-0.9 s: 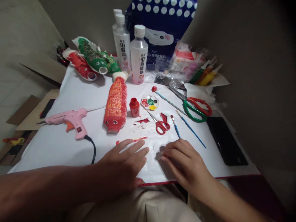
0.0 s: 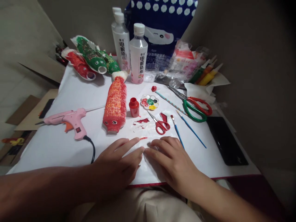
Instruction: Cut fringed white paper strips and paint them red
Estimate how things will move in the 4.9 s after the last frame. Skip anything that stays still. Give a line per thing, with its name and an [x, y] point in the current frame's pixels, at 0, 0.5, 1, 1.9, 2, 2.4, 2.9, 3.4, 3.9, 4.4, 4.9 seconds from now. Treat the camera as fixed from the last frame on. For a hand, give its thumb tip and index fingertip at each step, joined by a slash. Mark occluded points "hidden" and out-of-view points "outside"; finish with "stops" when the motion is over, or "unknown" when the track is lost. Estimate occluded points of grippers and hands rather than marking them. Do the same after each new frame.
blue flat-tipped paintbrush: [178, 133] [178, 133] [178, 133] [178, 133] [178, 133] [178, 133] [179, 124] [188, 123] [170, 71] [154, 81] [159, 82]
left hand: [136, 163]/[142, 157] [135, 160]/[143, 156] [137, 159]/[143, 154] [136, 160]/[144, 149] [136, 160]/[144, 149] [135, 160]/[143, 151] [135, 161]/[144, 155] [134, 167]/[142, 160] [135, 174]/[141, 168] [134, 174]/[137, 173] [134, 172]/[136, 170]
right hand: [159, 159]/[145, 151] [168, 155]/[162, 150] [160, 161]/[158, 156] [147, 162]/[145, 161] [146, 165]/[145, 162] [179, 133]/[181, 133] [185, 135]/[181, 133] [178, 112]/[179, 105] [148, 92]/[142, 98] [142, 98]/[135, 102] [144, 98]/[135, 100]

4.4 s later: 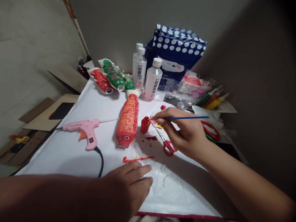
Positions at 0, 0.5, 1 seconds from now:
blue flat-tipped paintbrush: [181, 118] [187, 121] [184, 123]

